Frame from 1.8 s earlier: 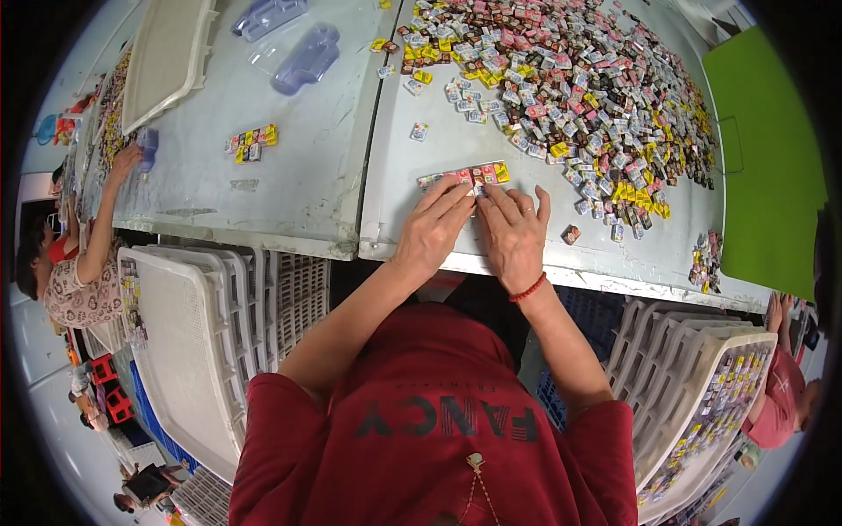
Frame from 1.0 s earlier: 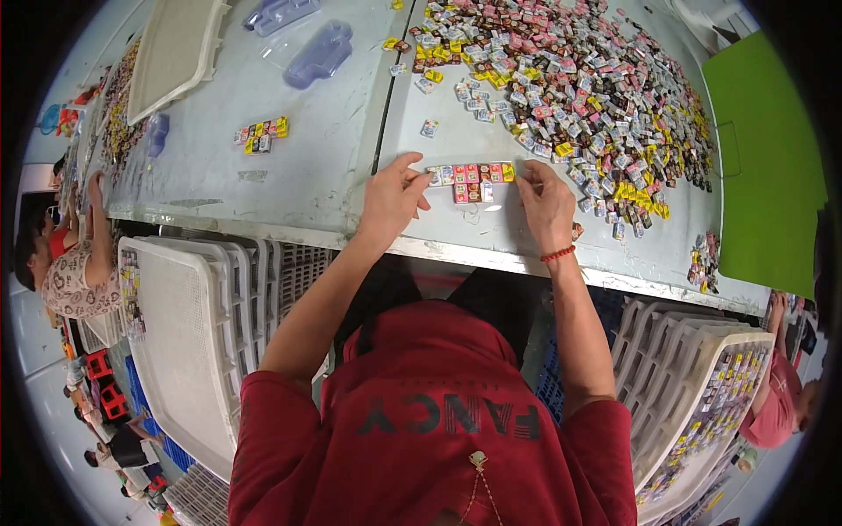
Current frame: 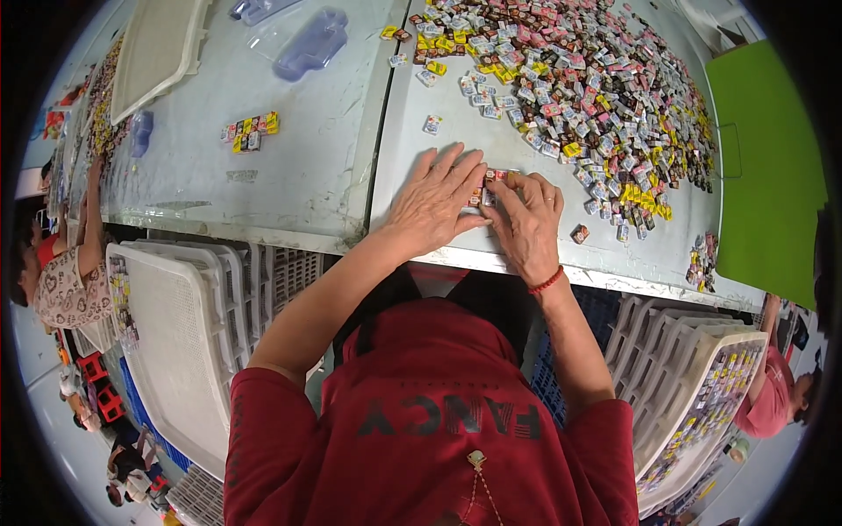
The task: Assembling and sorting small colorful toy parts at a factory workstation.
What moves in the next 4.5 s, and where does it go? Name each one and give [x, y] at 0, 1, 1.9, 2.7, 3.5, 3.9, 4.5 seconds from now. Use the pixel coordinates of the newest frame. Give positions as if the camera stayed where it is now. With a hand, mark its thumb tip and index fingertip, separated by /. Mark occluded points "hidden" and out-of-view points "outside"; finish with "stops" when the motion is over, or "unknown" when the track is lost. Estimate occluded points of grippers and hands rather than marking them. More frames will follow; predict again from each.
clear blister tray of colorful mini cartons: [482, 185] [482, 185] [417, 142] [230, 132] [270, 110] stops
clear car-shaped blister tray: hidden hidden hidden hidden hidden [288, 39] [460, 205]
left hand: [482, 221]/[480, 167] [481, 221]/[479, 166] [374, 123]/[376, 115] [230, 120]/[224, 119] [314, 48]/[311, 50] [308, 39]/[302, 47] [446, 210]/[455, 201]
right hand: [488, 210]/[494, 184] [494, 193]/[504, 181] [478, 154]/[475, 150] [306, 113]/[310, 112] [387, 222]/[384, 212] [389, 222]/[385, 212] [517, 155]/[530, 127]

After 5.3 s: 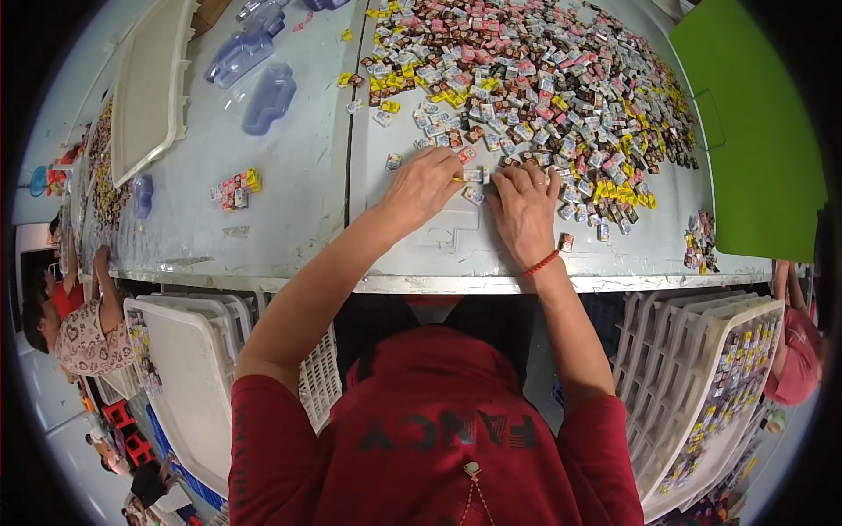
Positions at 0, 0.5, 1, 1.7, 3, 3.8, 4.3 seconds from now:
yellow mini carton: [457, 179] [438, 188] [430, 184] [432, 148] hidden hidden hidden
pink mini carton: hidden hidden hidden hidden [464, 178] [408, 218] [421, 212]
brown mini carton: hidden hidden hidden [466, 147] [482, 175] [439, 226] [436, 221]
left hand: [459, 184]/[460, 170] [446, 201]/[446, 176] [429, 193]/[433, 175] [430, 157]/[430, 139] [464, 190]/[472, 171] [414, 227]/[417, 210] [419, 218]/[424, 203]
right hand: [497, 194]/[500, 171] [497, 194]/[500, 170] [466, 162]/[473, 153] [470, 155]/[470, 143] [487, 186]/[482, 168] [447, 234]/[444, 217] [444, 227]/[443, 213]

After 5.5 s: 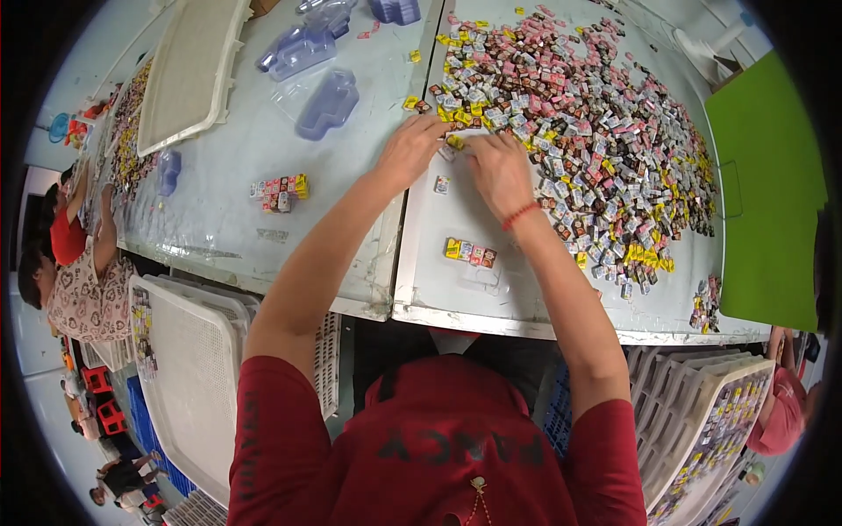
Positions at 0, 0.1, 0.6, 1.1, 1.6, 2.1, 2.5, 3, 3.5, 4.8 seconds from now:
white mini carton: hidden hidden [445, 184] [445, 184] [450, 183] [461, 183] [481, 220] [493, 240] [504, 258] [506, 255]
yellow mini carton: hidden hidden hidden [464, 163] [485, 180] [509, 200] [529, 219] [510, 258] hidden hidden
left hand: [438, 142]/[445, 130] [439, 141]/[446, 128] [432, 152]/[433, 139] [434, 196]/[433, 183] [443, 192]/[445, 176] [457, 190]/[454, 176] [477, 229]/[475, 215] [493, 266]/[499, 256] [496, 265]/[497, 256] [476, 269]/[483, 255]
right hand: [476, 157]/[470, 147] [463, 146]/[457, 136] [460, 149]/[461, 140] [465, 172]/[464, 154] [466, 167]/[463, 159] [466, 166]/[465, 159] [529, 224]/[532, 212] [512, 264]/[517, 251] [516, 267]/[519, 258] unknown

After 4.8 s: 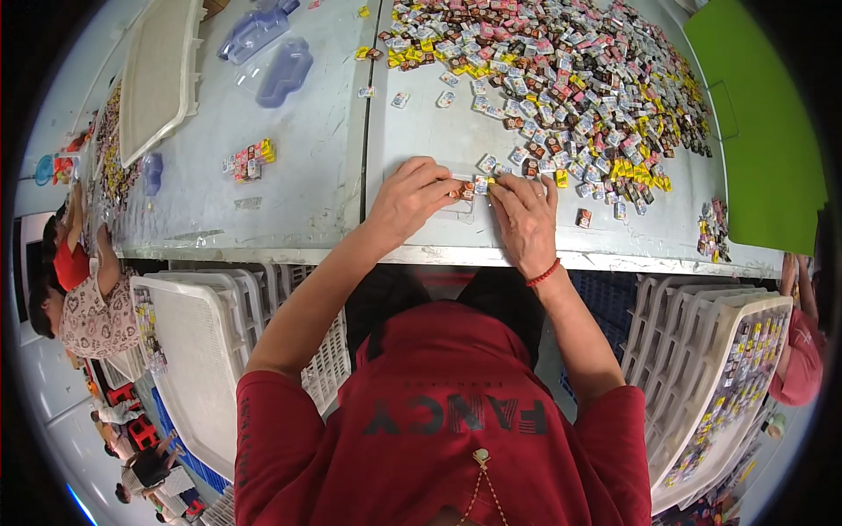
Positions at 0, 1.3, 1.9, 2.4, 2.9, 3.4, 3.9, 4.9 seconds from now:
left hand: [451, 204]/[454, 187] [444, 189]/[444, 173] [445, 191]/[440, 181] [449, 224]/[451, 175] unknown

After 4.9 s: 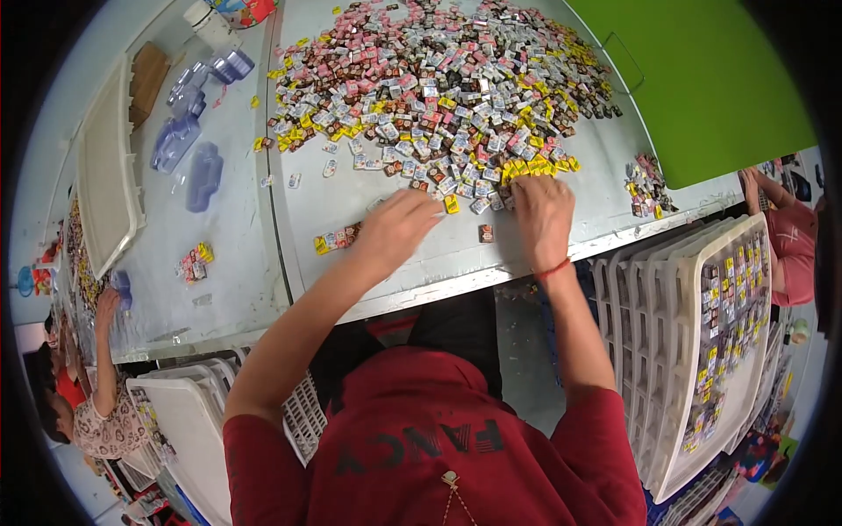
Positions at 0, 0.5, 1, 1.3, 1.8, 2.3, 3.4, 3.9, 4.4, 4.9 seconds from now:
yellow mini carton: hidden hidden [430, 272] [423, 276] [355, 253] [353, 247] hidden [347, 251] [350, 250] [354, 248]
yellow mini carton: hidden hidden [451, 245] [445, 249] [369, 247] [432, 219] hidden hidden hidden hidden
left hand: [428, 222]/[434, 205] [502, 185]/[504, 174] [435, 290]/[432, 280] [423, 294]/[422, 282] [358, 263]/[350, 251] [356, 263]/[351, 254] [400, 206]/[396, 198] [372, 193]/[366, 180] [361, 259]/[360, 245] [360, 264]/[361, 252]
right hand: [511, 192]/[515, 181] [524, 160]/[528, 155] [456, 252]/[451, 228] [454, 256]/[444, 234] [380, 254]/[372, 238] [431, 229]/[432, 214] [430, 201]/[424, 187] [424, 205]/[421, 194] [376, 250]/[376, 237] [380, 258]/[374, 240]

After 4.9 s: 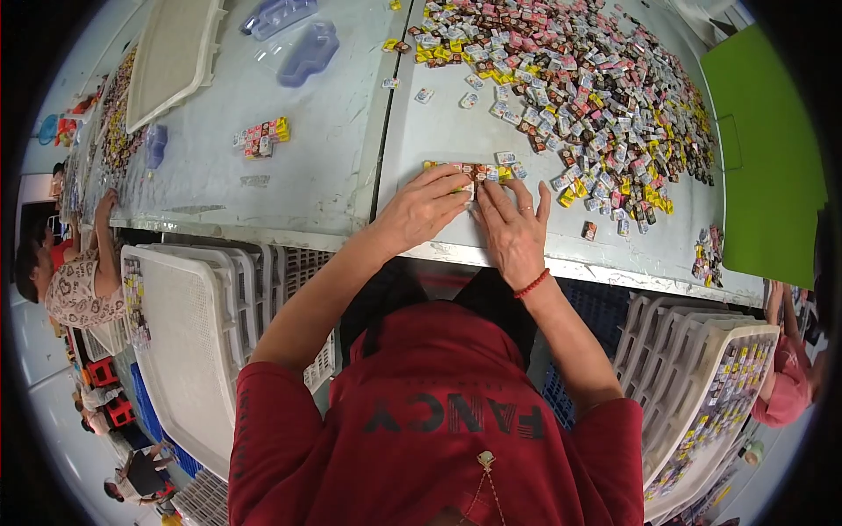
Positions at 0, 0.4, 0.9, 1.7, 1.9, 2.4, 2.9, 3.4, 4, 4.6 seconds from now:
clear car-shaped blister tray: [471, 176] [469, 177] [469, 181] [265, 132] stops
clear car-shaped blister tray: hidden hidden hidden hidden hidden hidden [299, 47] [467, 197] [502, 191] [502, 191]
yellow mini carton: [429, 166] [433, 168] [438, 168] [252, 131] hidden hidden hidden hidden hidden hidden
yellow mini carton: [504, 174] [507, 176] [516, 185] [306, 120] hidden hidden hidden hidden hidden hidden
yellow mini carton: [457, 189] [458, 188] [465, 192] [271, 138] hidden hidden hidden hidden hidden hidden
left hand: [458, 207]/[466, 195] [418, 175]/[418, 169] [429, 164]/[427, 178] [242, 133]/[246, 143] [247, 104]/[243, 110] [327, 57]/[323, 56] [317, 50]/[307, 57] [444, 194]/[445, 187] [505, 163]/[508, 147] [514, 185]/[514, 166]
right hand: [481, 210]/[484, 190] [527, 180]/[532, 168] [527, 184]/[531, 171] [309, 113]/[319, 102] [332, 131]/[337, 122] [382, 178]/[382, 167] [380, 182]/[377, 170] [550, 213]/[566, 187] [546, 180]/[549, 158] [552, 163]/[556, 149]

